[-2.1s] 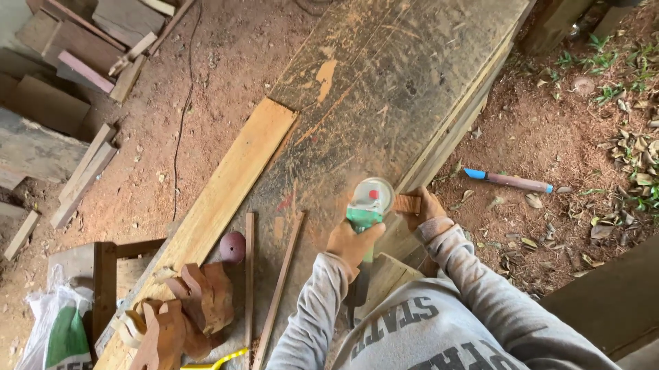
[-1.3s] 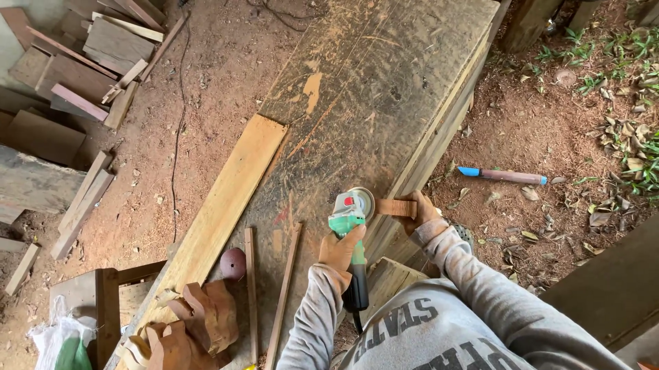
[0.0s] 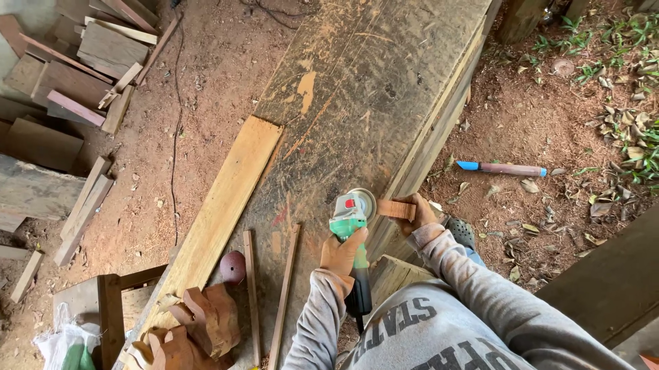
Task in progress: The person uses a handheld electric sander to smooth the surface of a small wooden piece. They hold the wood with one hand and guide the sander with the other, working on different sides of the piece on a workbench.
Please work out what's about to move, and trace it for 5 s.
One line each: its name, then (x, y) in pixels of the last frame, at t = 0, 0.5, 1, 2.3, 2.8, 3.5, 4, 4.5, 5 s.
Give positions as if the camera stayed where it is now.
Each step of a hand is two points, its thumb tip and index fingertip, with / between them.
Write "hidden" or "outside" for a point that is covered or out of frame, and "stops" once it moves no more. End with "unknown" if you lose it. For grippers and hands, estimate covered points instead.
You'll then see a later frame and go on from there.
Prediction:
small curved wooden piece: (396, 210) (395, 211) (393, 210) (402, 215) stops
left hand: (367, 230)/(358, 238) (370, 228)/(354, 232) (368, 232)/(346, 235) (375, 232)/(352, 234) (381, 241)/(357, 239) (368, 234)/(356, 240) stops
right hand: (393, 209)/(396, 199) (388, 217)/(397, 203) (389, 218)/(400, 204) (402, 218)/(410, 206) (427, 211)/(420, 205) (426, 212)/(423, 210) (430, 210)/(423, 209) (412, 221)/(422, 209) (408, 222)/(421, 212)

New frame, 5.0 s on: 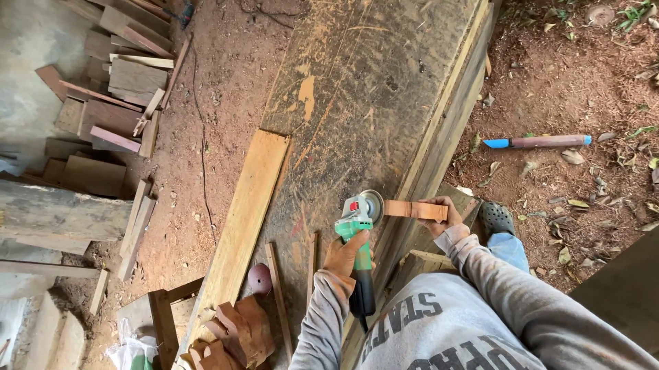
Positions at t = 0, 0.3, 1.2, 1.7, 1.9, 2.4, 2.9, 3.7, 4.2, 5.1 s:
left hand: (367, 232)/(365, 244) (367, 233)/(365, 246) (385, 238)/(364, 240) (384, 241)/(362, 241) (373, 236)/(357, 241) (383, 235)/(363, 237) (386, 244)/(363, 245) (369, 241)/(358, 249) (372, 240)/(363, 246) (365, 242)/(358, 250)
right hand: (418, 216)/(432, 203) (439, 196)/(432, 200) (431, 203)/(434, 197) (416, 214)/(423, 197) (419, 217)/(425, 199) (423, 218)/(428, 200) (422, 217)/(428, 201) (440, 201)/(435, 201) (419, 218)/(432, 203) (421, 217)/(432, 203)

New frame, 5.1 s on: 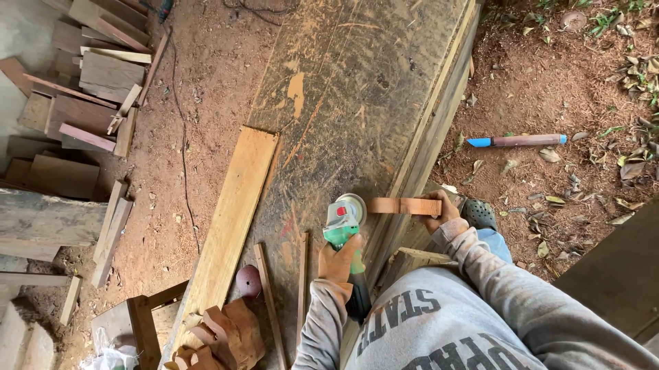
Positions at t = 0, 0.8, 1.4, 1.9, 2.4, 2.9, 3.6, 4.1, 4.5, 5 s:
green and black electric sander: (343, 236) (344, 232) (347, 233) (358, 233) (355, 230) (343, 231) (352, 236) (334, 248) (314, 268) (309, 288)
small curved wooden piece: (405, 206) (406, 206) (408, 206) (412, 206) (412, 206) (406, 205) (409, 205) (406, 204) (388, 211) (384, 199)
left hand: (360, 237)/(352, 245) (360, 232)/(354, 242) (360, 234)/(357, 244) (384, 238)/(361, 240) (381, 234)/(362, 237) (362, 231)/(352, 240) (378, 239)/(359, 242) (351, 249)/(346, 254) (326, 270)/(326, 267) (321, 289)/(324, 290)
right hand: (413, 212)/(424, 197) (416, 205)/(426, 196) (415, 208)/(427, 199) (413, 213)/(424, 195) (416, 211)/(425, 194) (417, 214)/(426, 198) (416, 210)/(425, 194) (413, 217)/(425, 196) (410, 223)/(402, 210) (385, 219)/(381, 195)

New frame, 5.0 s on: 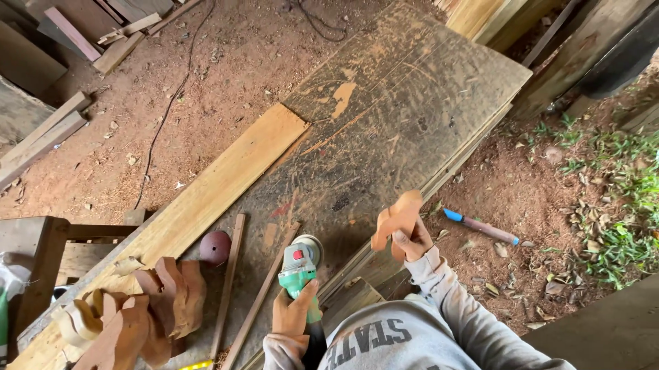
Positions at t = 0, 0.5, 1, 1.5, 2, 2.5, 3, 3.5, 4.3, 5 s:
green and black electric sander: (299, 280) (320, 267) (367, 237) (387, 235) (391, 238) (392, 244) (389, 244) (389, 240) stops
small curved wooden piece: (397, 219) (397, 217) (413, 222) hidden hidden hidden hidden hidden hidden hidden
left hand: (312, 284)/(310, 286) (335, 275)/(332, 270) (389, 248)/(374, 248) (419, 251)/(391, 238) (407, 257)/(393, 236) (408, 264)/(394, 248) (407, 265)/(392, 248) (409, 258)/(396, 244) (403, 259)/(393, 244) (409, 258)/(392, 242)

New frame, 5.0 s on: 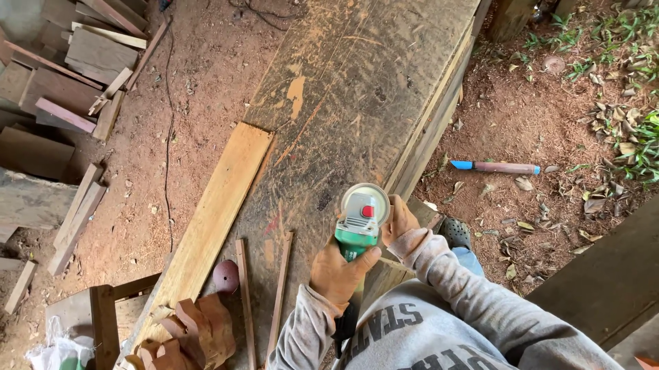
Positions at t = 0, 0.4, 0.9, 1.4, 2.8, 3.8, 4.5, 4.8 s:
green and black electric sander: (356, 237) (337, 241) (352, 230) (351, 228) (346, 224) (345, 229) (351, 231) (345, 232)
small curved wooden piece: hidden (385, 210) (400, 207) (395, 209) (389, 206) stops
left hand: (376, 254)/(362, 238) (356, 250)/(347, 248) (367, 237)/(360, 244) (370, 230)/(358, 236) (375, 231)/(351, 232) (370, 235)/(345, 236) (376, 235)/(364, 238) (371, 237)/(353, 236)

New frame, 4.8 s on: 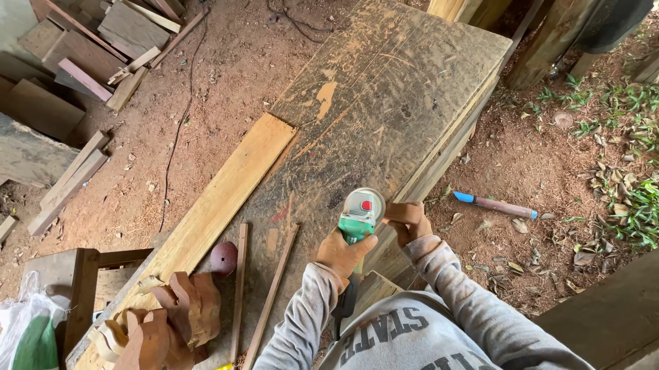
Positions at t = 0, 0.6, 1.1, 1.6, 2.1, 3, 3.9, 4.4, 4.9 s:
green and black electric sander: (356, 230) (371, 228) (362, 225) (353, 224) (358, 222) (357, 224) (357, 226) (367, 228) (363, 230)
left hand: (382, 239)/(362, 237) (388, 232)/(377, 237) (382, 228)/(370, 233) (380, 230)/(363, 234) (384, 229)/(366, 234) (381, 234)/(366, 237) stops

